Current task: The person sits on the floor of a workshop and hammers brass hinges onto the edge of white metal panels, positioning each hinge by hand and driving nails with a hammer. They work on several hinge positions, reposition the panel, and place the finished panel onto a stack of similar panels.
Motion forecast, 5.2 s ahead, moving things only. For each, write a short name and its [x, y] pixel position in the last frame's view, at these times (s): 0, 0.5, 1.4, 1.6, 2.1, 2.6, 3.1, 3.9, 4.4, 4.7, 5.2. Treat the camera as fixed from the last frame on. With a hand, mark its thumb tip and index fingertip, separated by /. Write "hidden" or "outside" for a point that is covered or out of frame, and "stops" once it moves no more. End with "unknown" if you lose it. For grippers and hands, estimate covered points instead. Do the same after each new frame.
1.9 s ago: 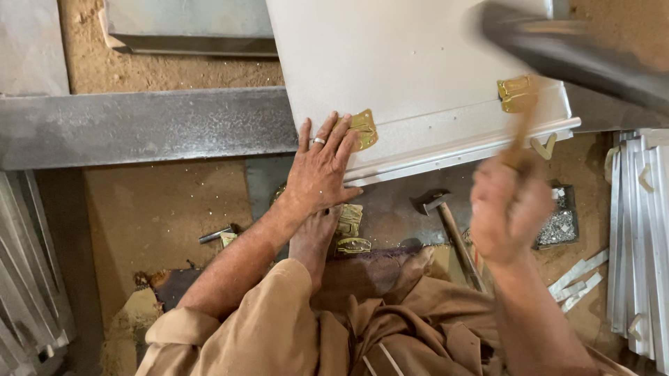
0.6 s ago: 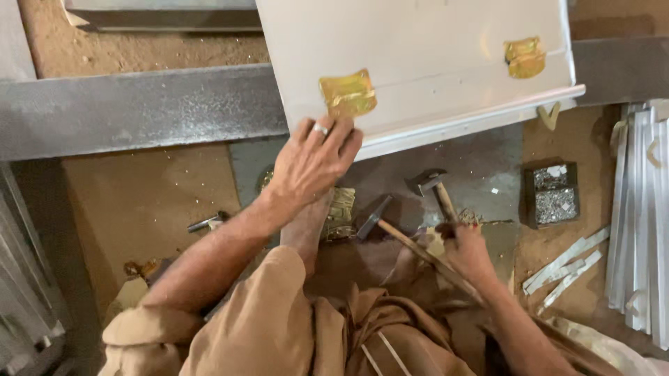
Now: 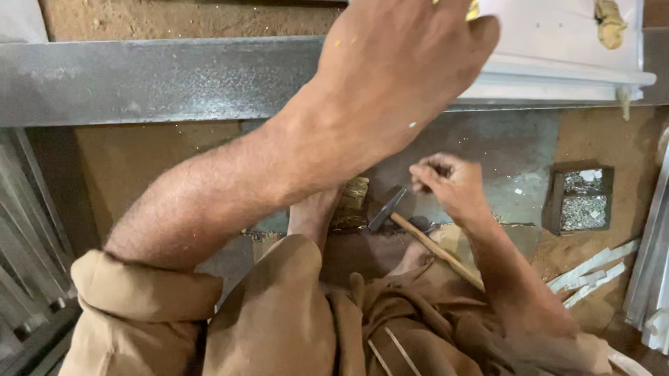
white metal panel with two brass hinges: [559, 42] [516, 49] [439, 61] [439, 61] [439, 61] [439, 61] [439, 61] [439, 61] outside outside outside
cross-peen hammer with light wooden handle: [426, 242] [426, 242] [447, 217] [452, 128] [420, 116] [422, 113] [488, 117] [487, 106] [467, 207] [427, 238] [464, 265]
right hand: [415, 170]/[417, 173] [385, 85]/[388, 84] [464, 238]/[461, 241] [460, 172]/[472, 175] [442, 150]/[457, 152] [440, 150]/[453, 164] [457, 162]/[463, 153] [460, 144]/[468, 140] [463, 229]/[474, 230] [443, 243]/[456, 241] outside

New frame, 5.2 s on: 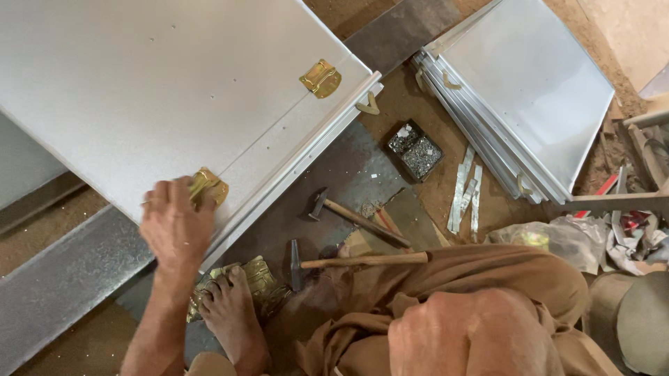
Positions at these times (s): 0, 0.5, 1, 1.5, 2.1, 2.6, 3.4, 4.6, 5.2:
white metal panel with two brass hinges: [172, 84] [186, 108] [176, 157] [171, 163] [85, 178] [371, 239] [457, 188] outside outside
hammer with dark worn handle and curved head: [358, 220] [358, 220] [358, 220] [337, 203] [336, 206] [350, 167] [293, 138] hidden [355, 196]
left hand: [214, 193]/[190, 183] [204, 240]/[193, 227] [202, 334]/[171, 337] [194, 275]/[195, 273] [91, 301]/[4, 279] [351, 231]/[317, 231] [403, 200]/[378, 208] [117, 291]/[112, 269] outside
right hand: outside/[503, 354] outside outside [367, 247]/[373, 239] [368, 229]/[370, 221] [373, 204]/[382, 190] [323, 168]/[318, 145] unknown

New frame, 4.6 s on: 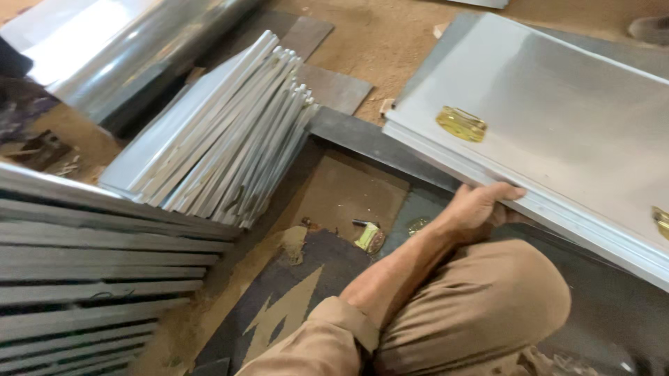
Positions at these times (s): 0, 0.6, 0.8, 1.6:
white metal panel with two brass hinges: [544, 125] [534, 118] [588, 122] outside
hammer with dark worn handle and curved head: hidden [606, 365] [593, 360] [593, 360]
left hand: [516, 187]/[520, 181] [479, 167]/[497, 149] [511, 163]/[529, 149] outside

